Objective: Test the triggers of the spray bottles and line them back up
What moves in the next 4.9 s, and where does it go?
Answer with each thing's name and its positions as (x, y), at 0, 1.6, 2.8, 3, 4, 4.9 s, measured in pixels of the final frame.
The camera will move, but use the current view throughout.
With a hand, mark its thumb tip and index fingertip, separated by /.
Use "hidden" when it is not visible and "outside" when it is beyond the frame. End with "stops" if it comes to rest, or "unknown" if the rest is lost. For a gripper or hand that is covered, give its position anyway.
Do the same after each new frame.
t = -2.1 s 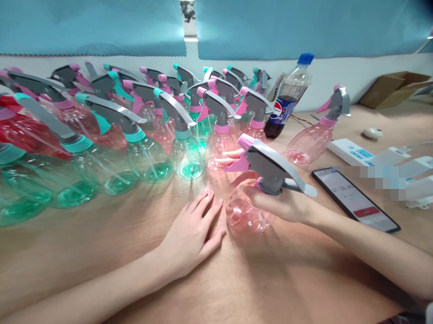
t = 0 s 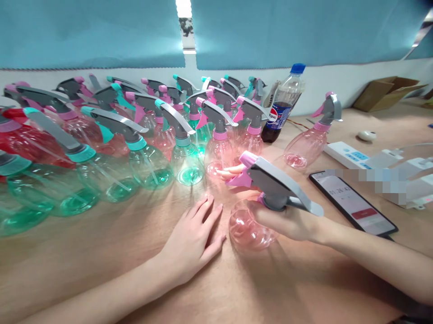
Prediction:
pink spray bottle with grey head: (261, 207) (261, 206) (261, 209) (262, 206) (283, 189) (280, 139)
left hand: (222, 233)/(223, 208) (223, 232)/(223, 207) (224, 231)/(222, 208) (225, 230)/(223, 208) (222, 228)/(221, 206) (251, 216)/(251, 197)
right hand: (252, 204)/(232, 199) (255, 201)/(229, 190) (247, 199)/(239, 202) (248, 196)/(257, 207) (274, 218)/(281, 182) (277, 150)/(292, 145)

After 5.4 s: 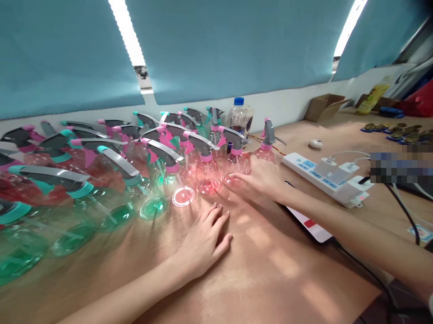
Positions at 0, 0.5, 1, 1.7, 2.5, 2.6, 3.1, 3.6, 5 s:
pink spray bottle with grey head: (265, 149) (265, 149) (255, 167) (232, 206) (171, 254) (172, 255) (168, 251) (185, 241) (185, 241)
left hand: (230, 235)/(229, 216) (238, 224)/(237, 207) (244, 218)/(240, 202) (230, 231)/(220, 195) (194, 294)/(183, 227) (194, 297)/(181, 227) (164, 294)/(164, 238) (174, 289)/(178, 245) (172, 283)/(178, 247)
right hand: (232, 174)/(246, 164) (270, 164)/(279, 159) unknown

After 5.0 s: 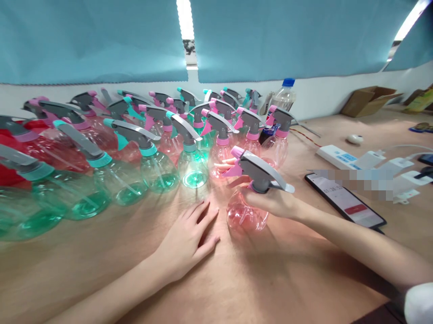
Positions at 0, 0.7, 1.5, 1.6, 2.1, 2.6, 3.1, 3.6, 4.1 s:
right hand: (245, 194)/(218, 163) (239, 192)/(224, 178) (243, 193)/(239, 190) (240, 193)/(241, 190) (245, 192)/(223, 174) (244, 192)/(219, 164) (243, 191)/(220, 163) (243, 191)/(220, 160) (248, 193)/(220, 166)

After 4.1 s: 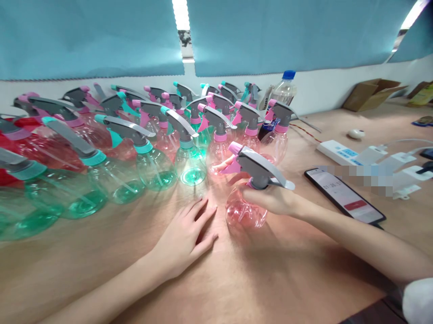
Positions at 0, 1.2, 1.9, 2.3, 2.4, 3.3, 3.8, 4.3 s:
right hand: (245, 191)/(217, 163) (244, 189)/(217, 162) (242, 190)/(216, 159) (237, 189)/(215, 161) (238, 189)/(215, 160) (240, 190)/(228, 183) (237, 187)/(241, 191) (245, 189)/(220, 166)

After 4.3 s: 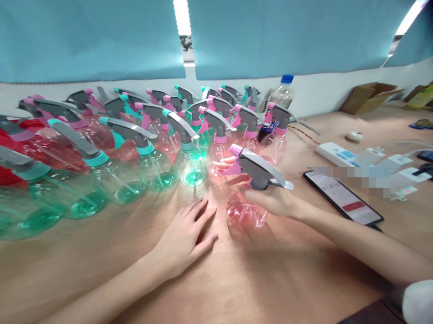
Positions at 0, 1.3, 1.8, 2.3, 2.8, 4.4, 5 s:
pink spray bottle with grey head: (250, 191) (250, 190) (250, 190) (250, 190) (251, 188) (298, 139) (289, 139)
left hand: (214, 234)/(216, 210) (214, 233)/(216, 210) (214, 233)/(216, 210) (214, 233)/(216, 209) (215, 233)/(216, 208) (289, 203)/(284, 187) (289, 204)/(285, 187)
right hand: (245, 189)/(220, 167) (242, 188)/(221, 170) (244, 191)/(228, 180) (243, 188)/(243, 187) (238, 185)/(228, 176) (300, 147)/(303, 136) (294, 151)/(298, 133)

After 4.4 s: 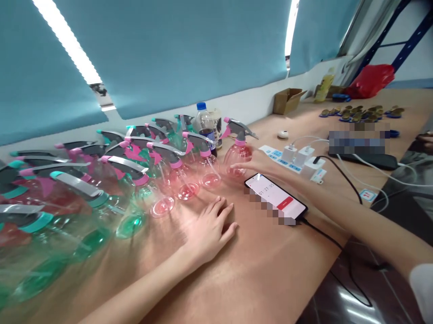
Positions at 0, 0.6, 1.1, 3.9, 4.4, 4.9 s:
green spray bottle with grey head: hidden hidden hidden hidden (99, 316) (141, 277)
left hand: (235, 225)/(231, 207) (236, 226)/(233, 207) (202, 264)/(206, 239) unknown
right hand: (231, 166)/(233, 155) (229, 171)/(230, 152) (193, 231)/(188, 218) unknown

